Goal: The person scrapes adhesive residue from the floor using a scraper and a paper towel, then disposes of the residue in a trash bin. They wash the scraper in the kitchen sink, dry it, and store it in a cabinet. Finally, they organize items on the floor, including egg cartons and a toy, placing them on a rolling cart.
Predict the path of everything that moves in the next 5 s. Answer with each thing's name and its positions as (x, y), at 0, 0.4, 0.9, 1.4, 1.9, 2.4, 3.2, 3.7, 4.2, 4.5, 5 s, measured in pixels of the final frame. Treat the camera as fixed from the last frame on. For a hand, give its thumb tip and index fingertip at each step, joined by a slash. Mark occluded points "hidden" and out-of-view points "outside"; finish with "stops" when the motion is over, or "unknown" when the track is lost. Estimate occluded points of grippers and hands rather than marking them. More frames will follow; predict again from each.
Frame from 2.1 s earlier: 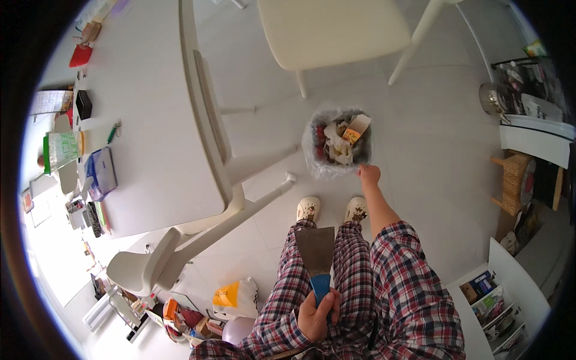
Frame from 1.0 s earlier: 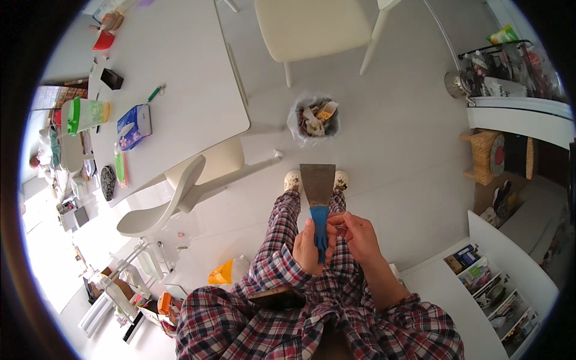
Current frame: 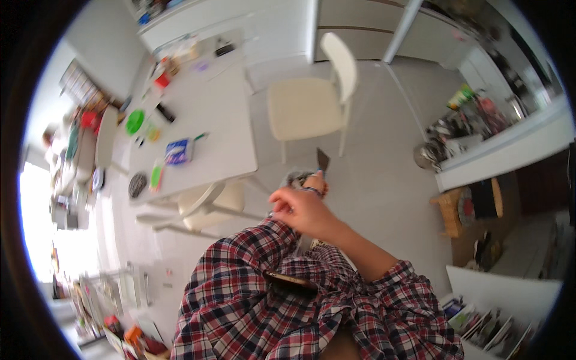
blue-handled metal scraper: (322, 167) (346, 128) (391, 75) (428, 39) (441, 39) (442, 27) (441, 13) (432, 14) (429, 15) (428, 19) (426, 22)
left hand: (318, 172)/(323, 185) (345, 129)/(345, 142) (386, 77)/(392, 84) (426, 43)/(433, 48) (439, 40)/(445, 45) (439, 28)/(444, 32) (440, 13)/(443, 17) (431, 14)/(431, 15) (427, 14)/(427, 15) (426, 18)/(426, 19) (423, 19)/(421, 21)
right hand: (280, 212)/(278, 202) (308, 179)/(310, 168) (447, 98)/(443, 92) (446, 47)/(445, 48) (460, 69)/(459, 69) (454, 45)/(453, 45) (456, 26)/(455, 26) (449, 14)/(449, 14) outside outside outside

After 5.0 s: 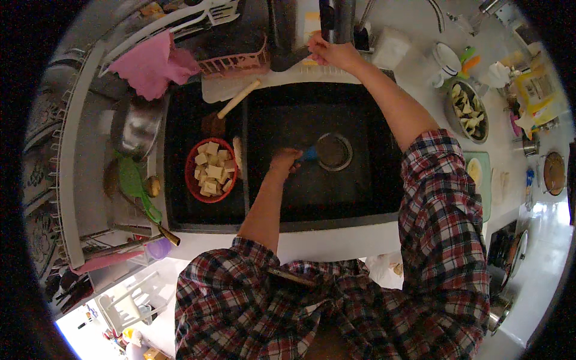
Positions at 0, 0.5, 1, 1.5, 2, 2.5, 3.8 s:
blue-handled metal scraper: (315, 153) (308, 148) (306, 145) (304, 149) (304, 142) (309, 144) (312, 144)
left hand: (300, 150)/(298, 152) (294, 149)/(293, 150) (292, 146)/(291, 147) (289, 149)/(289, 153) (289, 154)/(289, 141) (292, 154)/(294, 141) (306, 149)/(300, 149)
right hand: (307, 46)/(307, 49) (308, 53)/(304, 51) (341, 62)/(334, 60) (342, 80)/(337, 80) (348, 85)/(344, 85) (323, 63)/(320, 61) (369, 126)/(373, 128)

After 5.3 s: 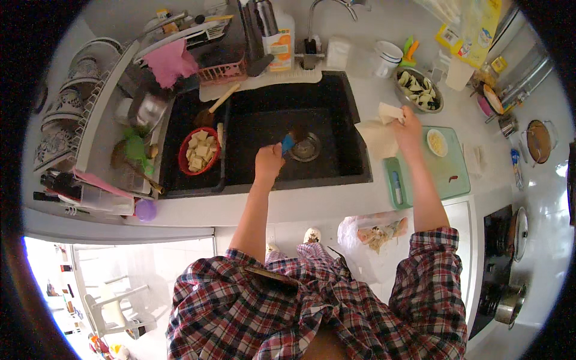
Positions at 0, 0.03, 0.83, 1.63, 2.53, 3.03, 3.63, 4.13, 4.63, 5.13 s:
blue-handled metal scraper: (290, 140) (290, 138) (286, 141) (286, 133) (282, 149) (252, 213) (217, 347) outside outside outside
beige paper towel: (380, 132) (378, 132) (297, 120) (325, 96) (330, 103) (277, 153) (200, 325) (197, 327) (188, 320) (149, 355)
left hand: (280, 144)/(283, 153) (278, 143)/(284, 154) (273, 146)/(283, 157) (268, 146)/(280, 155) (258, 168)/(275, 175) (229, 233)/(248, 236) (221, 355)/(231, 355) outside outside outside
right hand: (394, 117)/(400, 107) (391, 117)/(398, 107) (305, 140)/(298, 128) (327, 94)/(326, 92) (340, 96)/(331, 96) (271, 143)/(266, 152) (198, 326)/(200, 327) (192, 324)/(192, 327) (183, 321)/(184, 318) (150, 352)/(150, 356)

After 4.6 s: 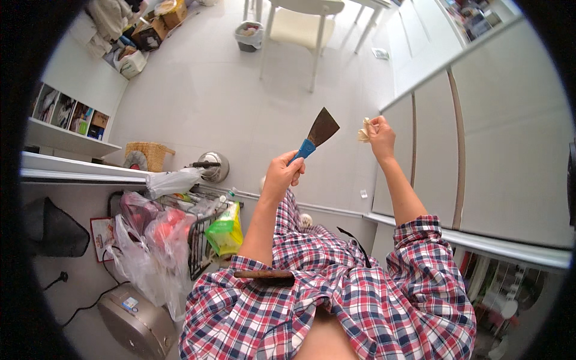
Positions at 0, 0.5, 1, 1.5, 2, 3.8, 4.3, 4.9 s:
blue-handled metal scraper: (311, 143) (250, 43) (213, 37) (201, 27) (196, 22) (202, 11) stops
beige paper towel: (366, 130) (254, 31) (226, 26) (235, 13) (200, 17) (222, 1) (222, 0) (226, 4)
left hand: (301, 159)/(307, 158) (243, 49)/(252, 52) (207, 43)/(214, 45) (195, 31)/(197, 35) (191, 27)/(193, 28) (197, 15)/(199, 16) stops
right hand: (366, 123)/(370, 126) (261, 34)/(253, 32) (230, 27)/(225, 27) (236, 12)/(236, 12) (201, 19)/(199, 17) (223, 3)/(222, 3) outside/(224, 0) (229, 3)/(228, 3)

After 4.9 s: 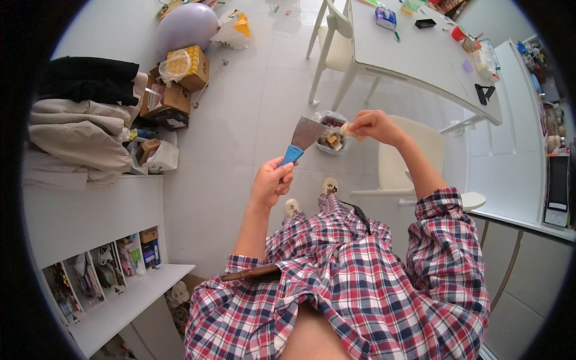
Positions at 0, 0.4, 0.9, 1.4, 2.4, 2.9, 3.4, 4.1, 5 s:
blue-handled metal scraper: (297, 147) (300, 149) (304, 151) (307, 153) (296, 141) (303, 143) (307, 144) (300, 138) (309, 147)
beige paper towel: (348, 130) (353, 119) (336, 135) (318, 146) (329, 120) (308, 136) (321, 122) (338, 100) (308, 139)
left hand: (292, 165)/(297, 165) (295, 167)/(298, 167) (299, 168)/(302, 168) (305, 170)/(306, 170) (294, 158)/(297, 158) (302, 160)/(305, 161) (305, 159)/(308, 161) (300, 156)/(303, 155) (308, 164)/(310, 165)
right hand: (356, 133)/(352, 130) (360, 116)/(349, 110) (343, 133)/(336, 130) (322, 143)/(319, 139) (337, 126)/(336, 122) (313, 145)/(307, 140) (326, 132)/(320, 127) (344, 105)/(344, 102) (316, 146)/(313, 146)

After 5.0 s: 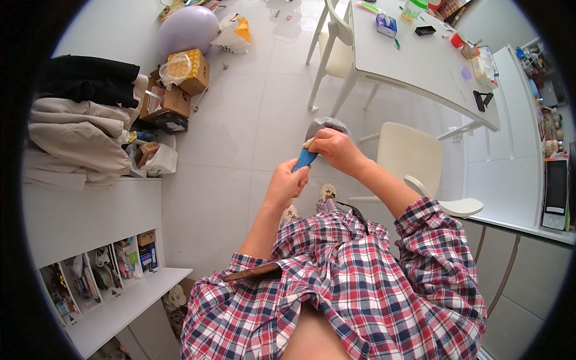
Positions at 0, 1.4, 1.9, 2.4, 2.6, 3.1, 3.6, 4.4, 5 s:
blue-handled metal scraper: (310, 150) (313, 144) (312, 145) (311, 140) (316, 141) stops
beige paper towel: (309, 143) (320, 138) (318, 139) (335, 134) (319, 132) (327, 135) (335, 108) (316, 132) (321, 137)
left hand: (308, 168)/(310, 168) (309, 160)/(303, 156) (310, 160)/(308, 158) (306, 156)/(305, 153) (311, 157)/(310, 154) stops
right hand: (316, 150)/(313, 150) (325, 145)/(324, 140) (324, 147)/(322, 144) (341, 143)/(339, 140) (327, 142)/(323, 140) (334, 141)/(331, 138) (340, 116)/(337, 111) (322, 142)/(318, 140) (329, 146)/(325, 144)

